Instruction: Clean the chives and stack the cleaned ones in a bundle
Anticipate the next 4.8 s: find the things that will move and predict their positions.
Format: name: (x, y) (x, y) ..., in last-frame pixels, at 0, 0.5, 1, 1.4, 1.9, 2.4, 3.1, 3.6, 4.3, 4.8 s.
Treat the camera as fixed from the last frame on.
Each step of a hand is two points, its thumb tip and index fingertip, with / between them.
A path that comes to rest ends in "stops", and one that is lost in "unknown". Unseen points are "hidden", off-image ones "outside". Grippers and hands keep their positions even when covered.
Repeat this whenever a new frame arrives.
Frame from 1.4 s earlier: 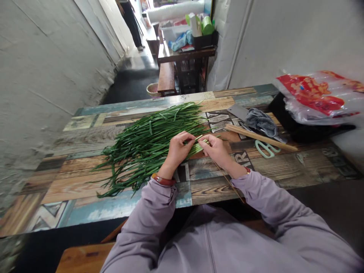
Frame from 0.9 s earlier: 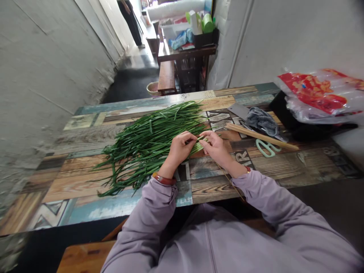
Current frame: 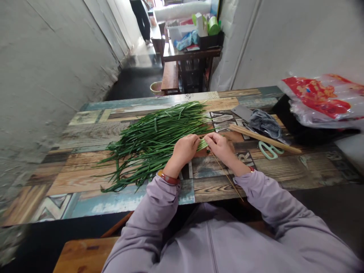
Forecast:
single chive stalk: hidden hidden hidden hidden hidden hidden (193, 126) (193, 125) (197, 133) (201, 134)
left hand: (199, 140)/(198, 146) (198, 141)/(199, 143) (185, 131)/(188, 132) (188, 136)/(192, 130) (188, 129)/(190, 130) (192, 136)/(192, 134) (191, 129)/(193, 129) (191, 129)/(195, 126) (196, 134)/(198, 137) (199, 137)/(202, 135)

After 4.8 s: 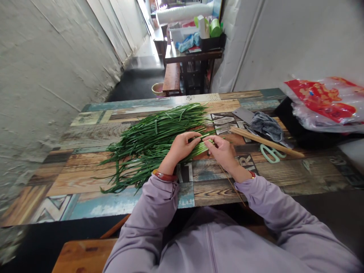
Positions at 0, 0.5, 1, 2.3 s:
left hand: (200, 139)/(203, 138) (199, 139)/(202, 142) (199, 139)/(202, 142) (201, 141)/(202, 145)

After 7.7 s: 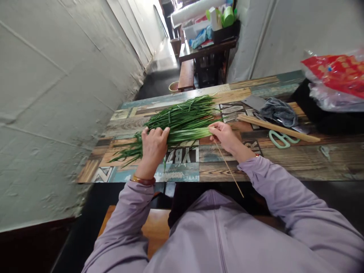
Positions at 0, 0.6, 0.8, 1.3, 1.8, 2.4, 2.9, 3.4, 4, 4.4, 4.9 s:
bundle of green chives: (171, 140) (168, 151) (171, 150) (169, 148) (170, 149) (169, 150) (172, 150) (172, 145) stops
thin bamboo skewer: (227, 165) (229, 163) (234, 160) (224, 148) (228, 154) (228, 157) (227, 160) (231, 157) stops
left hand: (163, 142)/(169, 130) (198, 136)/(200, 131) (211, 131)/(211, 130) (204, 128)/(203, 131) (204, 126)/(204, 134) (206, 129)/(205, 136) (208, 131)/(210, 134) (201, 117)/(204, 119) (199, 122)/(201, 122) (200, 124)/(205, 121) (204, 123)/(205, 123)
right hand: (208, 128)/(210, 128) (208, 132)/(210, 131) (212, 127)/(212, 126) (209, 132)/(209, 139) (209, 133)/(209, 140) (207, 132)/(209, 140) (208, 127)/(211, 131) (211, 121)/(212, 126) stops

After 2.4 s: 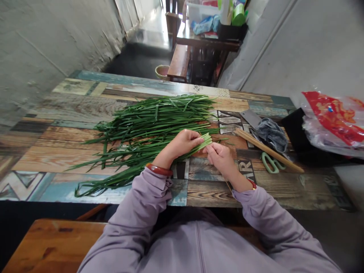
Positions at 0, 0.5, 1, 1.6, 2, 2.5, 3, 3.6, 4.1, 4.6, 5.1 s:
bundle of green chives: (150, 162) (154, 160) (156, 155) stops
single chive stalk: hidden hidden hidden (199, 128) (203, 129) (205, 132) (207, 134) stops
left hand: (204, 141)/(200, 148) (205, 143)/(206, 147) (198, 123)/(200, 125) (196, 128)/(197, 130) (196, 132)/(203, 129) (202, 132)/(203, 133) (206, 136)/(206, 137) (206, 133)/(207, 136) (208, 135)/(207, 137) (208, 136)/(207, 140) (209, 137)/(205, 144)
right hand: (205, 145)/(204, 154) (207, 139)/(207, 142) (211, 132)/(209, 136) (212, 133)/(210, 137) (213, 136)/(211, 138) (211, 136)/(209, 136) (213, 139)/(210, 139) (211, 140)/(206, 138) (211, 140)/(206, 137) (211, 140)/(207, 140) (211, 142)/(210, 131)

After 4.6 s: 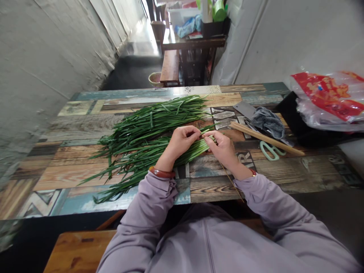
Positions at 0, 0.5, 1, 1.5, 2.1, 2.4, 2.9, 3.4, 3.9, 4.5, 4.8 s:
single chive stalk: hidden hidden hidden (195, 133) (197, 131) (200, 129) (202, 132) (203, 132) (202, 133) (202, 134) hidden
left hand: (201, 134)/(202, 139) (202, 135)/(200, 142) (202, 138)/(200, 144) (191, 130)/(195, 131) (193, 132)/(195, 134) (194, 133)/(200, 129) (199, 133)/(200, 137) (200, 133)/(202, 135) (200, 133)/(201, 137) (199, 135)/(200, 139) (200, 137)/(201, 142)
right hand: (205, 138)/(203, 138) (205, 140)/(203, 129) (205, 140)/(205, 134) (205, 137)/(205, 138) (205, 137)/(204, 139) (206, 137)/(205, 138) (207, 136)/(205, 138) (207, 136)/(204, 137) (207, 137)/(204, 137) (207, 136)/(205, 138) (206, 136)/(207, 135)

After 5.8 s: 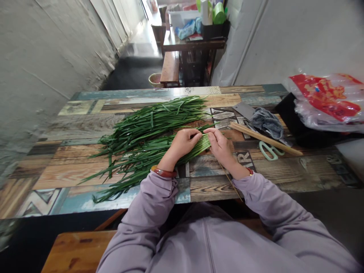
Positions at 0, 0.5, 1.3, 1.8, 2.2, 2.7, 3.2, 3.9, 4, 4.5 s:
bundle of green chives: (157, 161) (158, 163) (152, 165) (151, 165) (151, 163) (151, 159) (150, 157) (152, 159) (152, 159) (155, 158)
thin bamboo skewer: (226, 173) (224, 176) (223, 181) (222, 180) (222, 179) (222, 175) (222, 175) (222, 175) (222, 175) (225, 172)
single chive stalk: hidden hidden hidden hidden hidden hidden (189, 126) (192, 125) (194, 126) (200, 132)
left hand: (201, 135)/(203, 139) (204, 137)/(203, 144) (188, 137)/(186, 132) (188, 133)/(187, 133) (187, 132)/(189, 136) (184, 123)/(186, 121) (185, 125)/(185, 128) (188, 128)/(190, 129) (188, 129)/(192, 129) (197, 133)/(200, 135)
right hand: (210, 133)/(205, 134) (209, 134)/(207, 139) (205, 141)/(206, 144) (204, 141)/(206, 144) (204, 140)/(204, 142) (201, 137)/(201, 139) (201, 137)/(202, 140) (201, 138)/(200, 137) (200, 139)/(199, 137) (205, 136)/(203, 135)

